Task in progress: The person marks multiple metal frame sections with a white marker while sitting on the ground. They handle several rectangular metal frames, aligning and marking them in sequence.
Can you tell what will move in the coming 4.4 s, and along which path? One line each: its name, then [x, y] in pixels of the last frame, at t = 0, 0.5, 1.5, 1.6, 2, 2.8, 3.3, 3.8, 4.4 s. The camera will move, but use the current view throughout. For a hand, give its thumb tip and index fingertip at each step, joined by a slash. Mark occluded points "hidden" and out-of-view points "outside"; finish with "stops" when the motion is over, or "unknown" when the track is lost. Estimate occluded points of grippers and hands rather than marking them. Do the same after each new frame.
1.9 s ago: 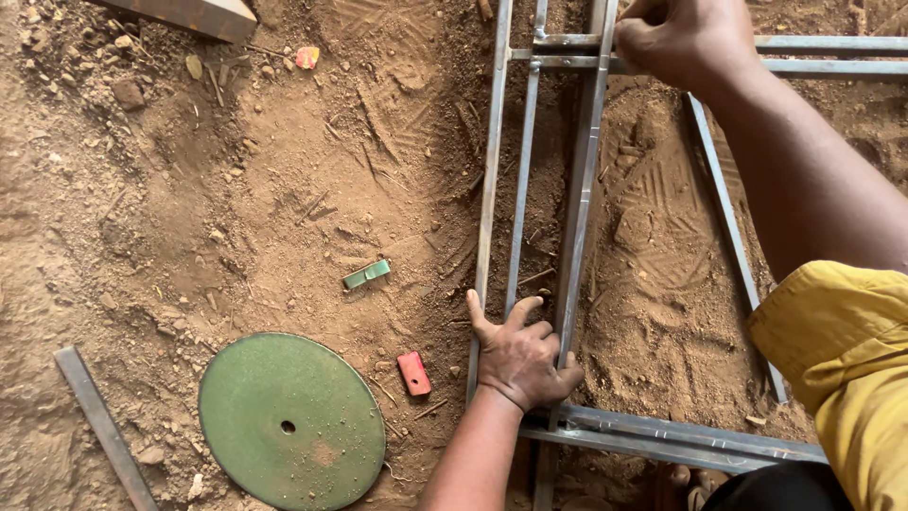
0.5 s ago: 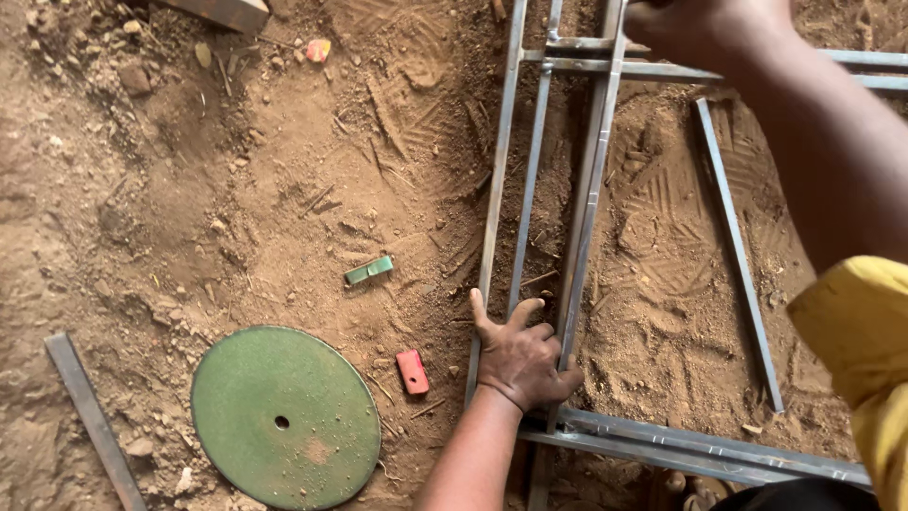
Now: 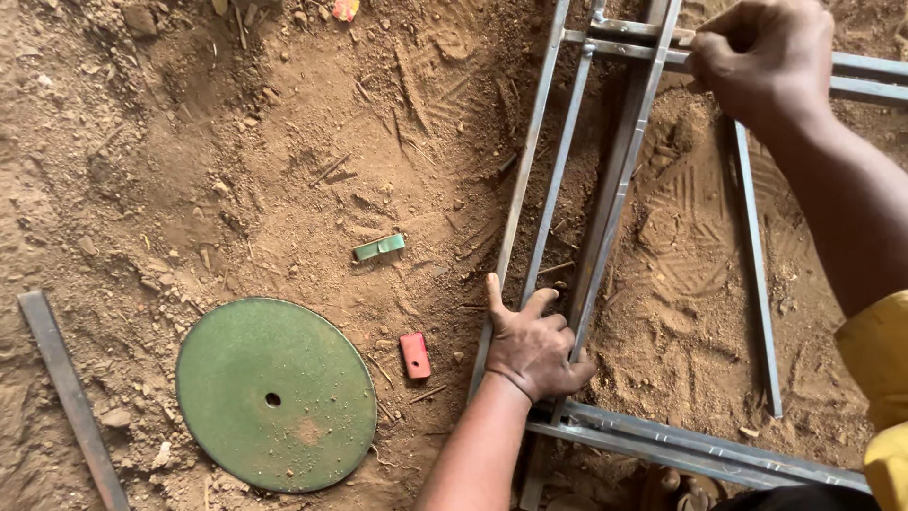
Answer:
thin metal bar with white marks: [634, 145] [637, 145] [633, 152] [632, 158] [632, 156] [635, 142] [634, 136] [690, 172] [691, 163]
left hand: [586, 353]/[558, 347] [592, 357]/[560, 352] [589, 354]/[554, 356] [589, 356]/[554, 353] [594, 356]/[558, 349] [590, 355]/[560, 348] [589, 349]/[559, 347] [637, 368]/[608, 365] [625, 428]/[605, 413]
right hand: [713, 41]/[699, 40] [704, 1]/[709, 21] [647, 40]/[662, 30] [651, 52]/[661, 56] [672, 17]/[684, 53] [716, 17]/[701, 21] outside [721, 13]/[736, 27] [731, 9]/[737, 23]

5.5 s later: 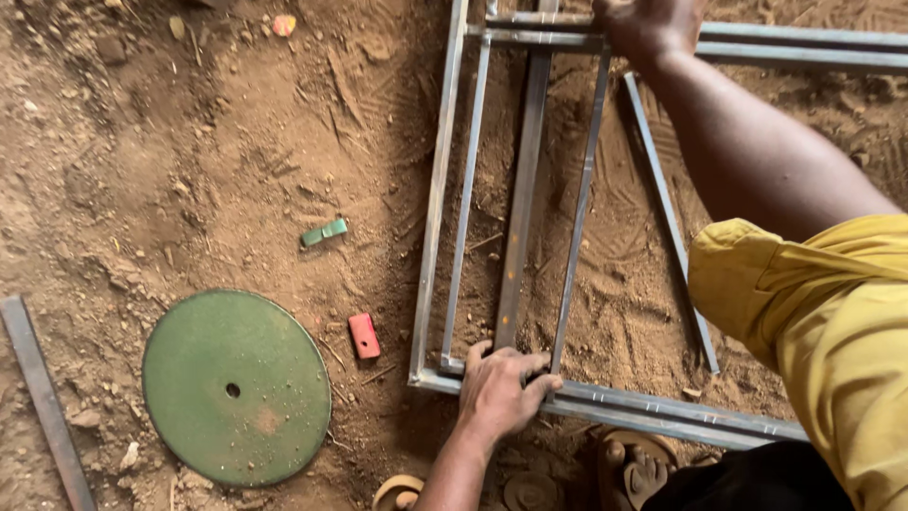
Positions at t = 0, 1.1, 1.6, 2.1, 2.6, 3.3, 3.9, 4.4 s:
thin metal bar with white marks: [590, 149] [576, 314] [575, 310] [586, 141] [579, 121] stops
left hand: [557, 384]/[550, 369] [565, 388]/[560, 387] [564, 385]/[559, 384] [592, 276]/[555, 256] [559, 272]/[549, 280] [563, 278]/[550, 286] stops

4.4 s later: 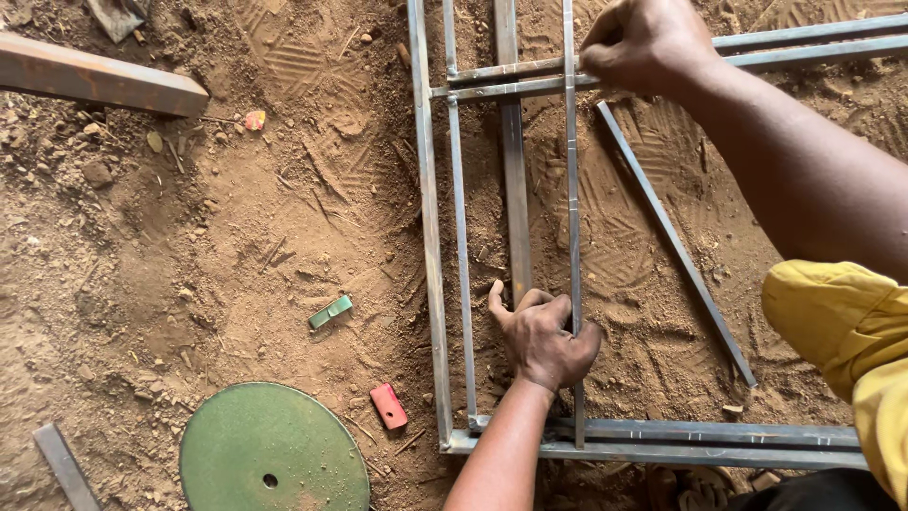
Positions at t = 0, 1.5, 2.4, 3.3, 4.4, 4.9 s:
thin metal bar with white marks: [572, 163] [576, 169] [577, 167] [575, 163] [641, 162] [638, 158]
left hand: [589, 317]/[578, 326] [586, 314]/[577, 333] [587, 314]/[577, 333] [595, 312]/[580, 317] [659, 425]/[630, 398] [656, 424]/[629, 399]
right hand: [588, 55]/[587, 53] [573, 39]/[574, 62] [559, 22]/[566, 40] [560, 52]/[590, 57] [631, 34]/[645, 44] [626, 35]/[645, 37]

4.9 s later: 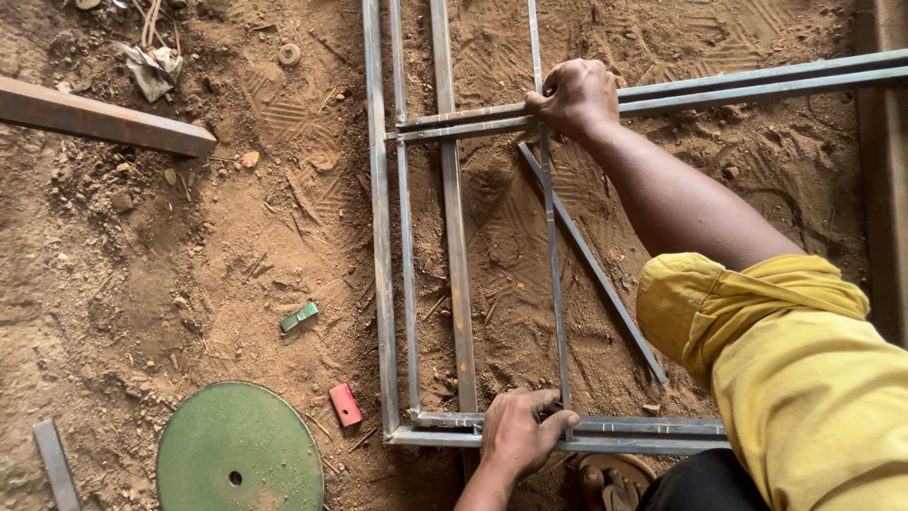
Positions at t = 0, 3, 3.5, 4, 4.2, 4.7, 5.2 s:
thin metal bar with white marks: [548, 187] [556, 204] [545, 183] stops
left hand: [576, 421]/[558, 402] [562, 408]/[556, 400] [556, 404]/[553, 403] [555, 403]/[549, 401] [555, 403]/[549, 397] [557, 404]/[552, 402] [558, 410]/[551, 396]

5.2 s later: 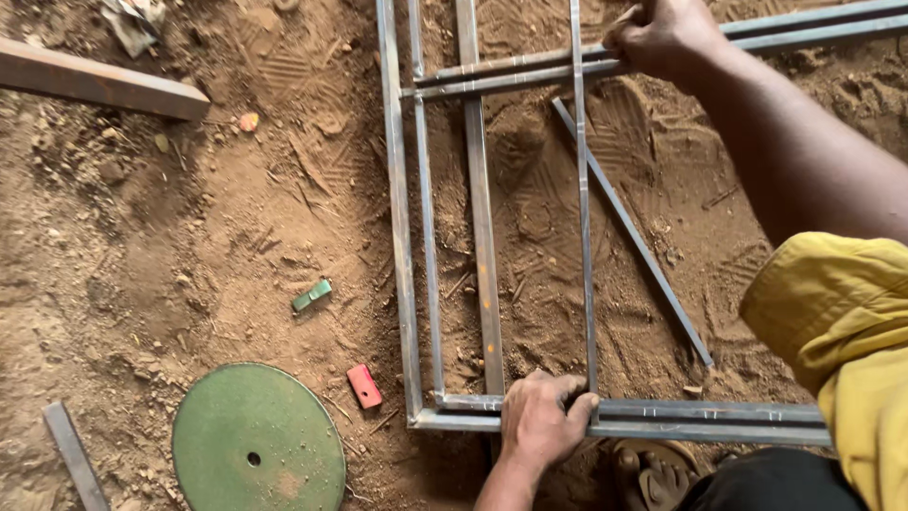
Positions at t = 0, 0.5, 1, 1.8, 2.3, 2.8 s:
left hand: [593, 399]/[585, 383] [594, 370]/[587, 359] [582, 379]/[586, 329] [586, 395]/[588, 332] [582, 398]/[590, 332] [575, 391]/[592, 334]
right hand: [614, 33]/[605, 27] [594, 39]/[603, 64] [588, 41]/[592, 50] [592, 68]/[592, 68] [567, 44]/[563, 37] [576, 73]/[574, 79]

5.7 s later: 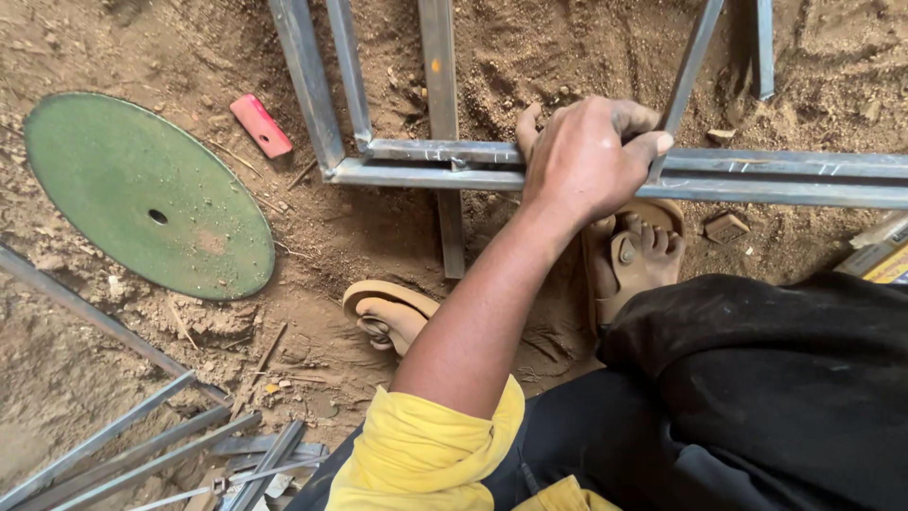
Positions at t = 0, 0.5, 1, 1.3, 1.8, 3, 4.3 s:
thin metal bar with white marks: [695, 54] [696, 53] outside outside outside outside outside
left hand: [667, 138]/[659, 143] [669, 136]/[661, 135] [634, 134]/[617, 126] [636, 131]/[621, 128] [641, 127]/[624, 133] [636, 134]/[625, 134] [634, 136]/[615, 137]

